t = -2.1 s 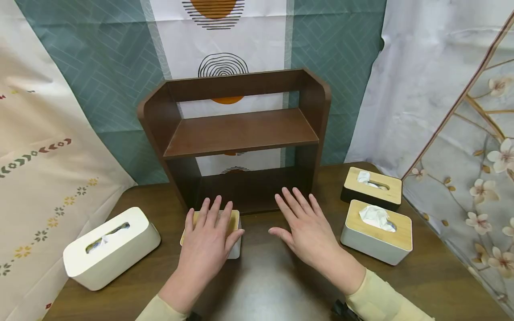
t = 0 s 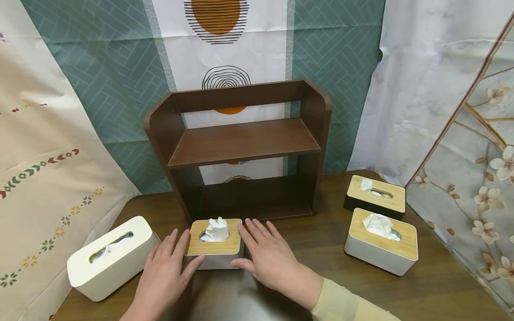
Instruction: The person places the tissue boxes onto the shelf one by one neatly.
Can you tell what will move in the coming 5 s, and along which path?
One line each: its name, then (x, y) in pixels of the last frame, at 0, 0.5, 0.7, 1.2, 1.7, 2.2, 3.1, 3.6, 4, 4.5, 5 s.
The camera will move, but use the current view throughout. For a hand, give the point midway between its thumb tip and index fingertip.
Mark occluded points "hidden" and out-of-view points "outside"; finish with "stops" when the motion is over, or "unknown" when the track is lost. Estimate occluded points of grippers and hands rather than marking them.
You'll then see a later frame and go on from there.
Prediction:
white tissue box with wooden lid: (215, 243) (215, 244) (215, 243) (221, 242) (237, 231) (254, 218) (270, 201) (274, 196) stops
left hand: (193, 245) (193, 248) (194, 249) (202, 250) (218, 238) (235, 225) (252, 207) (258, 200) stops
right hand: (233, 244) (229, 245) (230, 245) (233, 240) (248, 229) (266, 217) (284, 199) (287, 193) stops

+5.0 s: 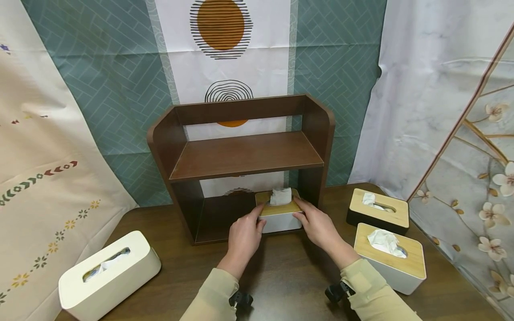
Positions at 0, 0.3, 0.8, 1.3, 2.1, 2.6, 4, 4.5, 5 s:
left hand: (263, 213) (263, 213) (263, 213) (263, 213) (280, 218) (298, 226) (341, 240) (351, 245) (356, 247)
right hand: (292, 206) (292, 206) (292, 207) (295, 208) (317, 224) (342, 235) (384, 253) (391, 255) (399, 259)

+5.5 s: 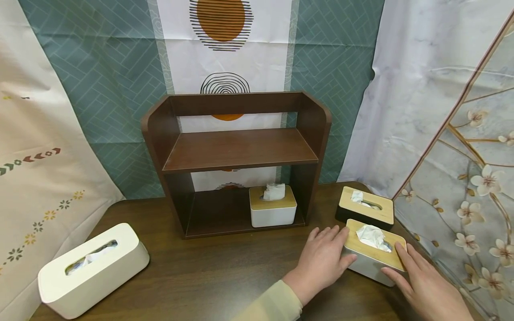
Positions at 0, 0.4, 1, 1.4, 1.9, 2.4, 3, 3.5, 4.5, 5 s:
white tissue box with wooden lid: (373, 251) (374, 250) (373, 250) (374, 250) (371, 248) (363, 245) (349, 244) (336, 247) (300, 250) (284, 252)
left hand: (350, 243) (353, 245) (352, 245) (351, 245) (347, 244) (339, 241) (324, 238) (309, 240) (273, 242) (258, 245)
right hand: (389, 256) (390, 255) (391, 254) (391, 255) (387, 253) (378, 248) (362, 245) (347, 245) (312, 244) (296, 243)

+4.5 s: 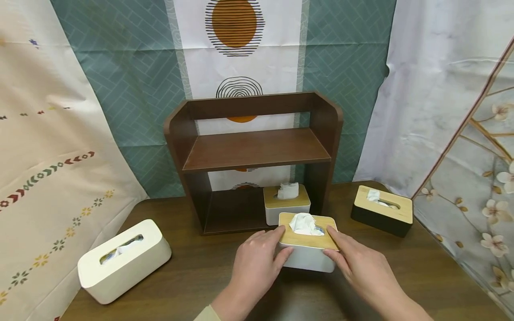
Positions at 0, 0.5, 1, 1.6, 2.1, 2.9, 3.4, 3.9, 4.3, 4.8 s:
white tissue box with wooden lid: (308, 241) (292, 242) (275, 243) (248, 240) (236, 232) (232, 218) (232, 212) stops
left hand: (286, 238) (272, 240) (254, 244) (227, 243) (214, 237) (213, 224) (214, 216) (217, 211) (218, 212) (220, 213)
right hand: (325, 241) (308, 240) (290, 241) (261, 235) (248, 228) (244, 219) (243, 212) stops

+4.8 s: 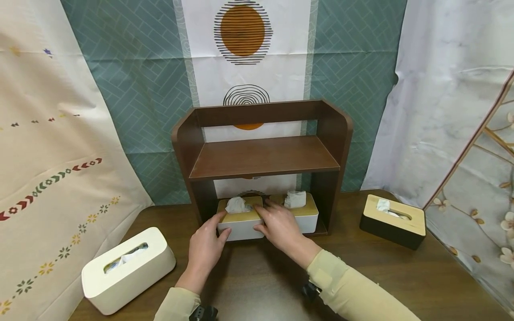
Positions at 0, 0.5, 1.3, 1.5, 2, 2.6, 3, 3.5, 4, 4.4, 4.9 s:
right hand: (251, 218) (250, 219) (251, 216) (250, 216) (251, 216) (251, 216) (246, 220) (231, 229) (216, 236) (202, 242) (193, 244)

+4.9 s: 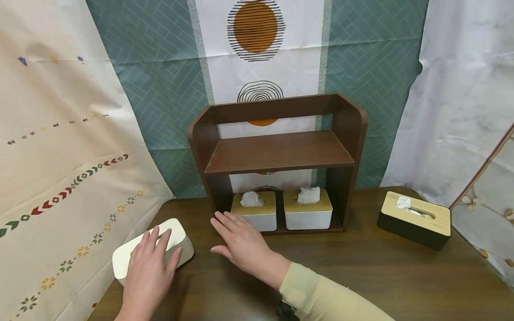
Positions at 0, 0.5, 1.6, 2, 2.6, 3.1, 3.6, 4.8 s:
long cream tissue box: (151, 250) (151, 250) (151, 250) (152, 256) (151, 255) (153, 256) (156, 257) (162, 250)
left hand: (172, 242) (159, 248) (133, 257) (130, 259) (131, 261) (129, 262) (135, 264) (140, 259)
right hand: (208, 236) (198, 237) (179, 242) (175, 247) (172, 252) (172, 253) (177, 253) (183, 242)

